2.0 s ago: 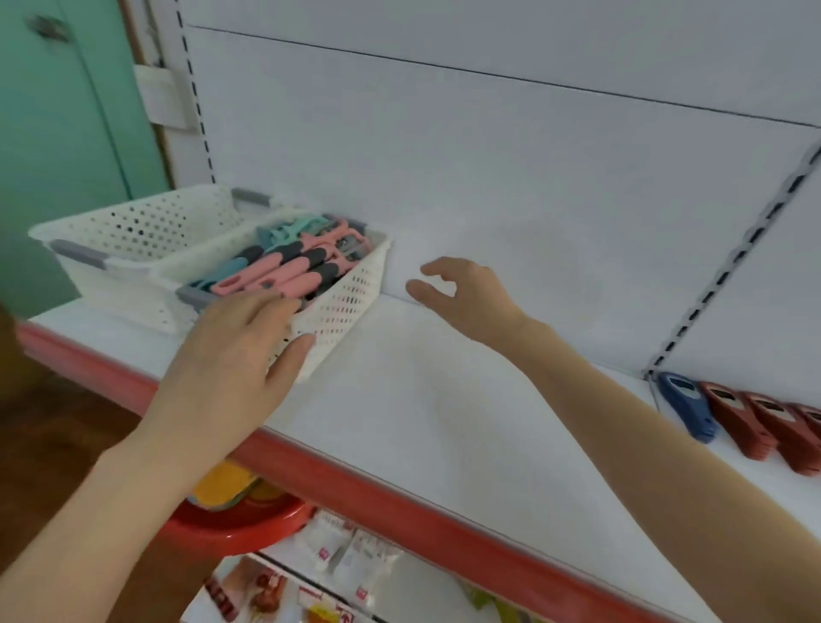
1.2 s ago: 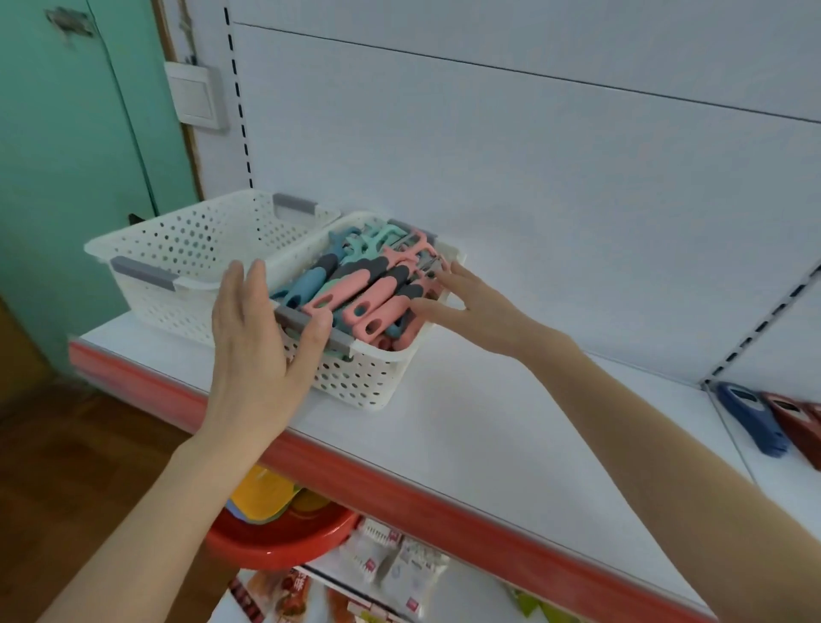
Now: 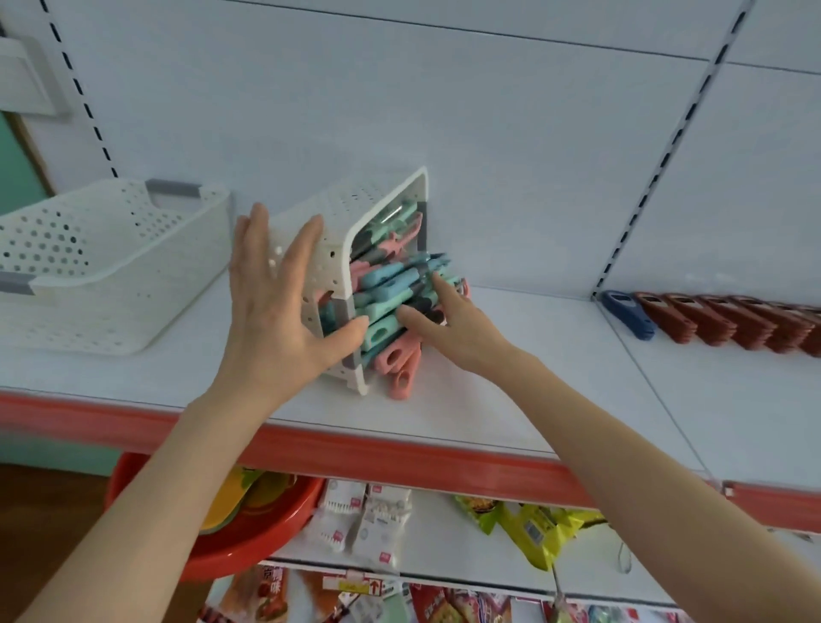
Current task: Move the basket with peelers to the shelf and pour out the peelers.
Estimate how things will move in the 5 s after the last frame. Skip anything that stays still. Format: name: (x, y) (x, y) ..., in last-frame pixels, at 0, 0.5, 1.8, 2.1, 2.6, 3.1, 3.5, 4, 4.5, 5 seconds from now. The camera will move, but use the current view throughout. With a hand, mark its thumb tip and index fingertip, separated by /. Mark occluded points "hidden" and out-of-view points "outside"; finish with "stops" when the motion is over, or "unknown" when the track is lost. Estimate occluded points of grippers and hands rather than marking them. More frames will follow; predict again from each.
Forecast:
white perforated basket with gray handles: (349, 267) (375, 272) (472, 247) (462, 242) (451, 228) (422, 231) (418, 218) (411, 194) (397, 198) (372, 187)
pile of pink, green and blue peelers: (391, 295) (413, 313) (490, 338) (481, 336) (474, 331) (465, 333) (460, 331) (456, 334) (457, 338) (453, 341)
left hand: (367, 317)/(319, 222) (374, 301)/(279, 215) (452, 294)/(389, 190) (429, 285)/(378, 174) (415, 274)/(371, 162) (394, 280)/(336, 163) (386, 247)/(337, 150) (370, 228)/(343, 129) (351, 233)/(325, 136) (329, 223)/(295, 120)
right hand: (396, 306)/(429, 267) (454, 302)/(440, 265) (436, 321)/(434, 258) (444, 316)/(438, 265) (424, 319)/(417, 271) (400, 324)/(398, 273) (419, 316)/(419, 261) (384, 289)/(380, 234) (375, 299)/(368, 264) (372, 285)/(374, 261)

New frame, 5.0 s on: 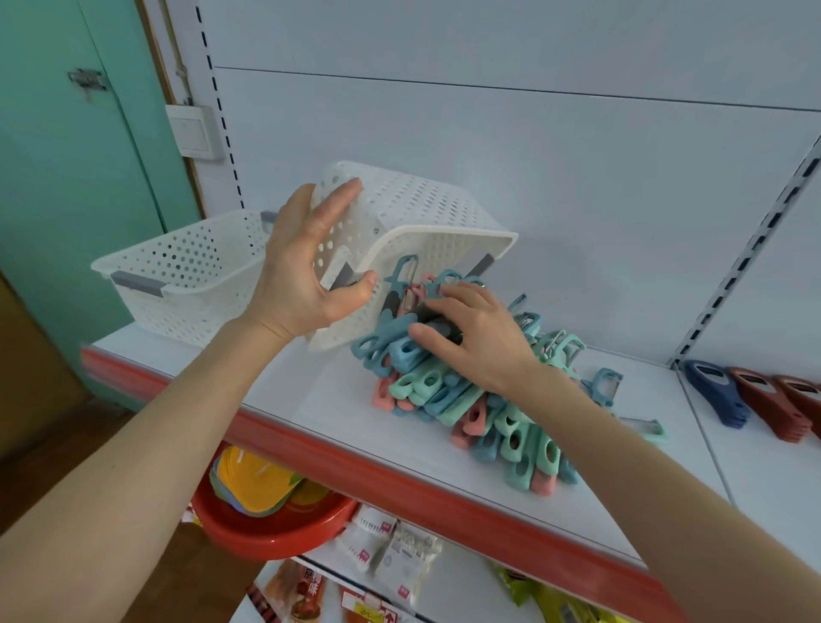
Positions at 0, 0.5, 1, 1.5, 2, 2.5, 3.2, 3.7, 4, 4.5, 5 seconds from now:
white perforated basket with gray handles: (404, 240) (396, 247) (393, 239) (363, 229) (355, 223) (274, 185) (239, 217) (243, 218) (244, 220) (249, 241) (261, 258)
pile of pink, green and blue peelers: (485, 388) (492, 388) (503, 389) (489, 378) stops
left hand: (371, 266)/(352, 181) (357, 270)/(337, 187) (358, 263)/(329, 180) (320, 216)/(249, 151) (274, 224)/(225, 180) (100, 169)/(48, 133) (42, 166)/(38, 158) (64, 171)/(60, 159) (64, 170)/(60, 158) (86, 201)/(79, 194) (117, 237)/(122, 239)
right hand: (407, 323)/(420, 299) (408, 335)/(413, 345) (393, 345)/(388, 336) (409, 305)/(422, 278) (410, 275)/(419, 245) (302, 187)/(314, 150) (215, 177)/(216, 189) (221, 178)/(223, 183) (223, 186)/(225, 191) (233, 203)/(231, 204) (233, 229)/(268, 231)

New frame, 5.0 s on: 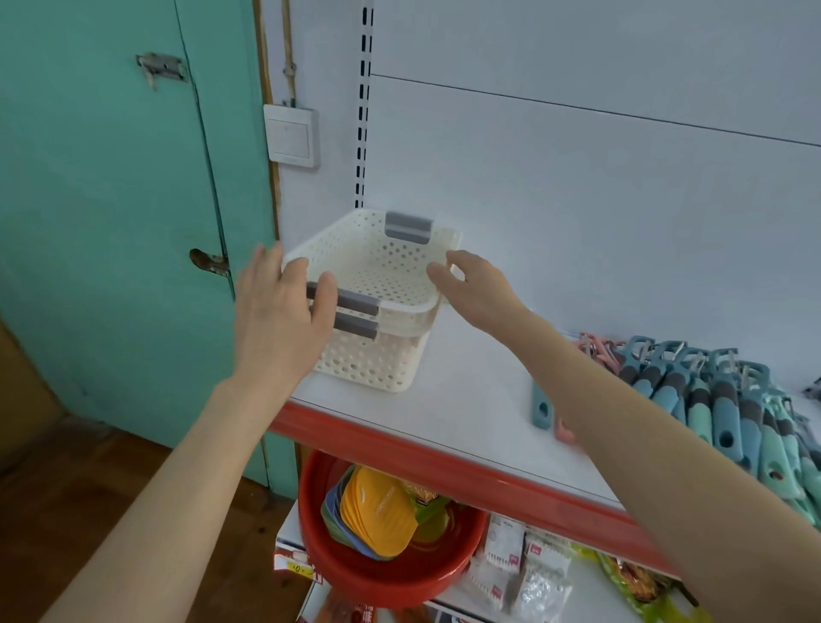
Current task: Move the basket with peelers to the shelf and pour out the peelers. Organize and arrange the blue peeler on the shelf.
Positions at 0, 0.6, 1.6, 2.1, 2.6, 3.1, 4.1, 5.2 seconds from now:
bunch of blue peelers: hidden hidden (626, 369) (617, 353) (533, 334) (553, 337) outside outside
small handful of blue peelers: hidden hidden (762, 388) (783, 368) (651, 360) (699, 353) outside hidden
left hand: (325, 270)/(303, 267) (605, 369)/(581, 360) (638, 380)/(621, 359) (630, 369)/(627, 362) (544, 351)/(541, 336) (568, 354)/(559, 332) outside outside
right hand: (436, 261)/(449, 260) (714, 387)/(701, 387) (757, 408)/(817, 415) (771, 392)/(795, 400) (627, 378)/(669, 384) (679, 365)/(677, 372) outside outside

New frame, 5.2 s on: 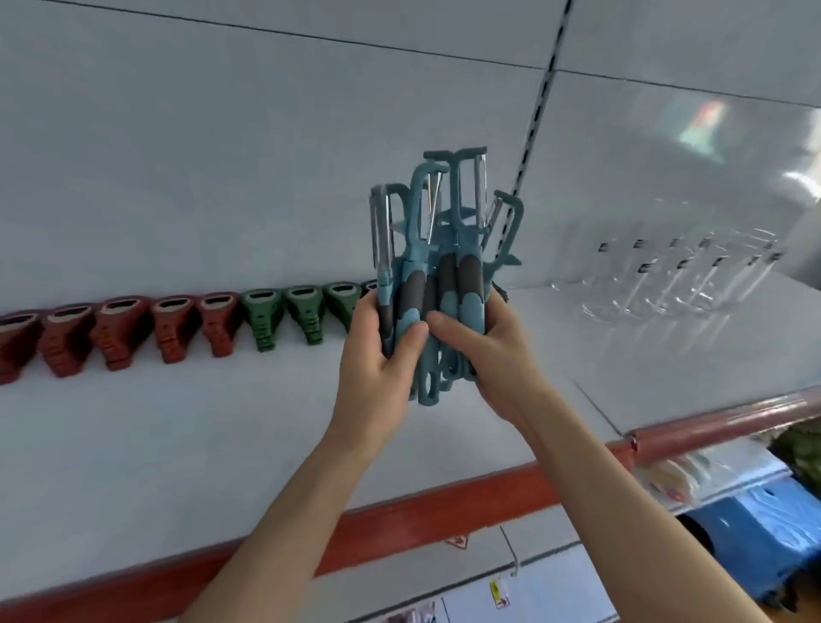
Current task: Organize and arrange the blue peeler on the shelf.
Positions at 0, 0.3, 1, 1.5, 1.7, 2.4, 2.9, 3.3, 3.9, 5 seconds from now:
bunch of blue peelers: (436, 276) (439, 310) (451, 324) (472, 353) (477, 369) (483, 379) (475, 383) (473, 388) (477, 385) (395, 352)
left hand: (424, 319)/(417, 286) (438, 359)/(438, 316) (447, 372)/(439, 322) (490, 369)/(473, 346) (490, 378)/(482, 373) (496, 367)/(458, 356) (459, 377)/(441, 375) (486, 394)/(454, 358) (506, 405)/(464, 356) outside
right hand: (425, 317)/(435, 297) (440, 353)/(450, 322) (454, 353)/(447, 333) (478, 363)/(470, 362) (477, 367)/(480, 379) (499, 362)/(521, 379) (519, 370)/(511, 354) (507, 371)/(510, 356) (509, 367)/(513, 371) outside

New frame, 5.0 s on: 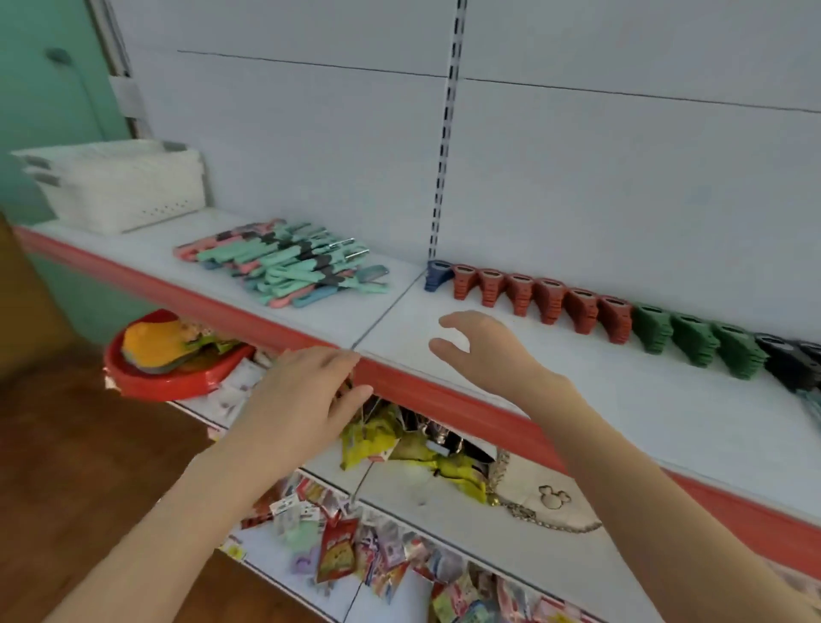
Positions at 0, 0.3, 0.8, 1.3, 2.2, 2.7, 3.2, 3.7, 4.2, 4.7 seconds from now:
bunch of blue peelers: hidden hidden hidden (222, 228) (242, 210) (258, 235) (235, 217) (240, 216) (245, 228) (237, 227)
small handful of blue peelers: hidden hidden hidden hidden (310, 225) (320, 245) (319, 249) (332, 256) (330, 217) (305, 195)
left hand: (368, 387)/(349, 369) (239, 346)/(233, 319) (197, 263)/(198, 247) (215, 234)/(209, 236) (228, 228)/(227, 228) (244, 243)/(234, 242) (228, 234)/(216, 237) (230, 238)/(232, 231) (236, 257)/(223, 250) (220, 246)/(212, 239)
right hand: (429, 335)/(435, 311) (305, 307)/(318, 286) (259, 236)/(274, 230) (278, 247)/(292, 250) (311, 239)/(321, 239) (308, 258)/(327, 278) (320, 269)/(311, 284) (323, 289)/(329, 287) (323, 241)/(325, 247) (300, 219)/(301, 220)

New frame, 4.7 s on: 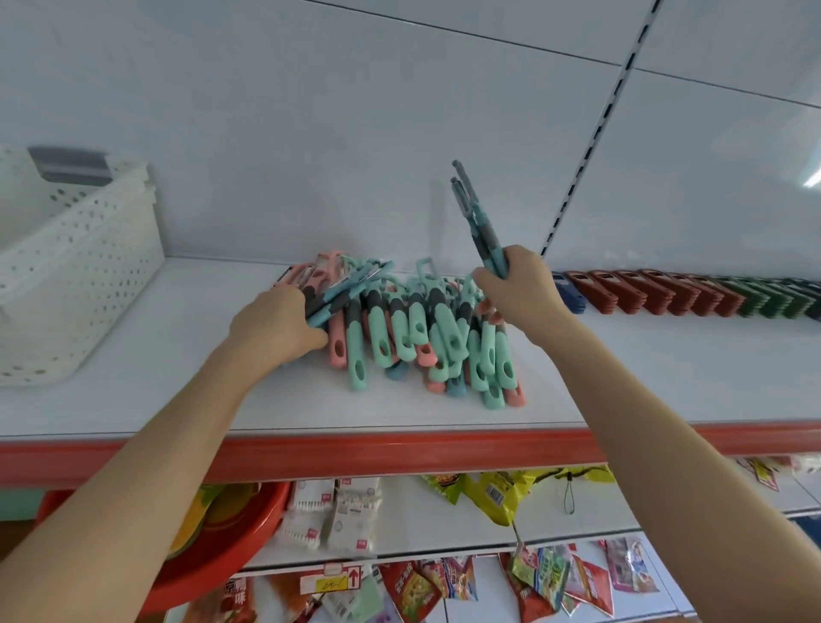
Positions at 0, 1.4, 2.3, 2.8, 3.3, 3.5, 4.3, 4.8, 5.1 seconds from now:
bunch of blue peelers: (333, 295) (298, 225) (279, 190) (435, 282) (425, 306) (401, 297) (586, 275) (784, 290) (759, 305)
small handful of blue peelers: (482, 238) (446, 300) (460, 307) (536, 293) (538, 297) (541, 303) hidden hidden hidden
left hand: (322, 334)/(304, 327) (290, 268)/(285, 254) (289, 235)/(270, 211) (415, 312)/(410, 305) (408, 333)/(403, 322) (394, 321)/(388, 308) (599, 302)/(576, 272) (771, 316)/(774, 289) (754, 339)/(763, 306)
right hand: (480, 271)/(484, 273) (454, 337)/(468, 333) (463, 334)/(486, 332) (522, 316)/(520, 318) (524, 322)/(525, 324) (530, 325)/(531, 327) (596, 278)/(578, 277) (773, 312)/(788, 298) (751, 340)/(763, 316)

